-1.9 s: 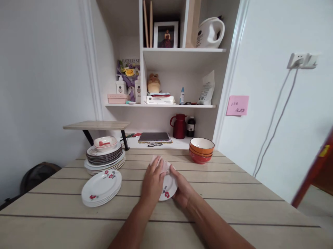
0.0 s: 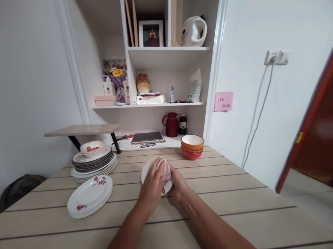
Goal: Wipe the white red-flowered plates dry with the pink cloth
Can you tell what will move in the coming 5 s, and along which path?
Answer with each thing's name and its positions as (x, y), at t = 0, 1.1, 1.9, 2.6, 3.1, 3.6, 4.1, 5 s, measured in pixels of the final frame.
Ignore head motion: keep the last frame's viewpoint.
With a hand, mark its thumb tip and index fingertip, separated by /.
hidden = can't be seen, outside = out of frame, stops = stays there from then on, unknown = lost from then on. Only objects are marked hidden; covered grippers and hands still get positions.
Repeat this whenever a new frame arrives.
white red-flowered plate: (157, 177) (151, 183) (166, 162) (169, 163) (158, 176) (159, 175) (160, 174) (162, 169)
pink cloth: (164, 170) (149, 164) (133, 171) (164, 167) (150, 166) (166, 174) (154, 175) (172, 176)
left hand: (162, 177)/(166, 162) (150, 168)/(150, 156) (126, 168)/(129, 166) (159, 176)/(162, 159) (151, 170)/(149, 161) (165, 177)/(171, 169) (153, 175)/(155, 171) (172, 182)/(175, 181)
right hand: (165, 161)/(157, 168) (158, 165)/(149, 167) (180, 154)/(171, 153) (179, 154)/(170, 153) (163, 164)/(157, 167) unknown

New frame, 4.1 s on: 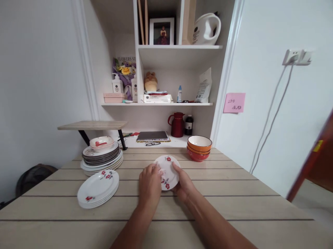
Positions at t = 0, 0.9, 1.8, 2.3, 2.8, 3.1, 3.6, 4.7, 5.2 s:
white red-flowered plate: (166, 173) (168, 168) (160, 177) (165, 174) (169, 171) (173, 165) (169, 163) (172, 163) (170, 164)
pink cloth: (160, 173) (178, 175) (166, 176) (143, 167) (152, 170) (163, 184) (158, 182) hidden (157, 174)
left hand: (159, 173)/(161, 169) (178, 182)/(182, 181) (163, 172)/(166, 175) (143, 161)/(148, 161) (156, 162)/(159, 161) (164, 167)/(168, 173) (159, 165)/(160, 167) (166, 167)/(165, 164) (164, 171)/(164, 167)
right hand: (171, 164)/(166, 166) (173, 161)/(170, 169) (166, 166)/(163, 170) (168, 165)/(166, 163) (172, 163)/(170, 161) (177, 159)/(176, 157) (173, 161)/(170, 155) (178, 157)/(181, 154) (172, 162)/(178, 149)

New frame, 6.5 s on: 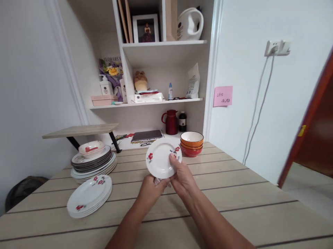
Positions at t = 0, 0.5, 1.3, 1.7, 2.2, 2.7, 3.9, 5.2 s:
white red-flowered plate: (163, 158) (166, 158) (160, 173) (161, 170) (159, 170) (159, 172) (155, 176) (151, 182)
pink cloth: (159, 182) (159, 183) (161, 173) (160, 170) (164, 174) (155, 171) (159, 173) (158, 167)
left hand: (170, 178)/(168, 172) (160, 170)/(160, 170) (163, 178)/(160, 161) (154, 173)/(156, 167) (165, 181)/(168, 171) (155, 174)/(156, 167) (156, 177)/(164, 168) (152, 171)/(159, 160)
right hand: (168, 154)/(168, 151) (168, 159)/(169, 154) (165, 163)/(160, 164) (168, 160)/(162, 162) (168, 160)/(161, 163) (167, 160)/(159, 162) (164, 160)/(154, 165) (161, 161)/(151, 163)

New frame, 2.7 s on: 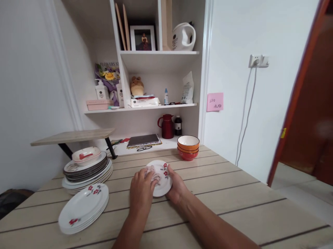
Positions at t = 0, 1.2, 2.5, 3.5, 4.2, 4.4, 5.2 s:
white red-flowered plate: (158, 178) (154, 182) (151, 189) (157, 181) (162, 173) (153, 180) (154, 184)
pink cloth: (153, 177) (158, 179) (157, 173) (162, 184) (167, 180) (164, 180) (161, 178)
left hand: (154, 181)/(155, 173) (155, 184)/(163, 173) (151, 178)/(158, 166) (155, 187)/(167, 177) (159, 188)/(167, 174) (160, 187)/(170, 176) (154, 183)/(160, 171)
right hand: (166, 166)/(157, 167) (162, 166)/(153, 171) (160, 167)/(150, 169) (165, 163)/(157, 170) (171, 159)/(160, 164) (165, 162)/(156, 170) (163, 164)/(154, 171)

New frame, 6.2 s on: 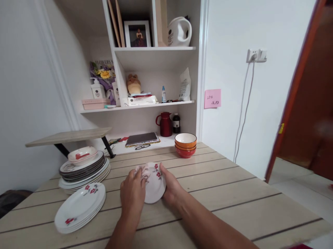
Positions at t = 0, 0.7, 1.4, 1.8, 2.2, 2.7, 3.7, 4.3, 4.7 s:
white red-flowered plate: (151, 183) (152, 182) (152, 182) (162, 175) (143, 172) (146, 175) (147, 187) (152, 185) (152, 185)
pink cloth: (143, 172) (154, 175) (152, 174) (160, 179) hidden hidden (152, 173) (154, 182) (154, 180)
left hand: (143, 179)/(143, 169) (147, 181)/(151, 167) (145, 181)/(154, 171) (159, 189)/(160, 178) (154, 178)/(155, 175) (154, 178)/(155, 176) (150, 180)/(151, 167) (152, 189)/(160, 182) (153, 188)/(156, 174)
right hand: (159, 164)/(150, 169) (160, 163)/(150, 167) (160, 164)/(149, 168) (173, 157)/(168, 164) (140, 175)/(140, 166) (139, 189)/(143, 164) (158, 166)/(143, 173) (159, 165)/(146, 172) (158, 166)/(147, 173)

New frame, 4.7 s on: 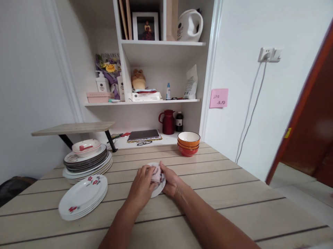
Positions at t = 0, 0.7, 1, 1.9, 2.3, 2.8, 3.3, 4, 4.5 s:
pink cloth: (156, 175) (146, 173) (163, 178) (154, 172) (158, 177) (148, 172) (153, 172) (149, 172) (159, 177)
left hand: (154, 183)/(157, 170) (145, 178)/(148, 171) (159, 185)/(166, 180) (152, 177)/(155, 170) (156, 183)/(160, 177) (146, 176)/(147, 170) (151, 175)/(152, 171) (149, 176)/(148, 170) (161, 182)/(159, 168)
right hand: (160, 162)/(148, 168) (158, 165)/(151, 168) (163, 161)/(155, 164) (157, 163)/(151, 171) (159, 163)/(155, 166) (155, 167)/(154, 167) (153, 167)/(153, 169) (155, 166)/(152, 169) (157, 165)/(153, 169)

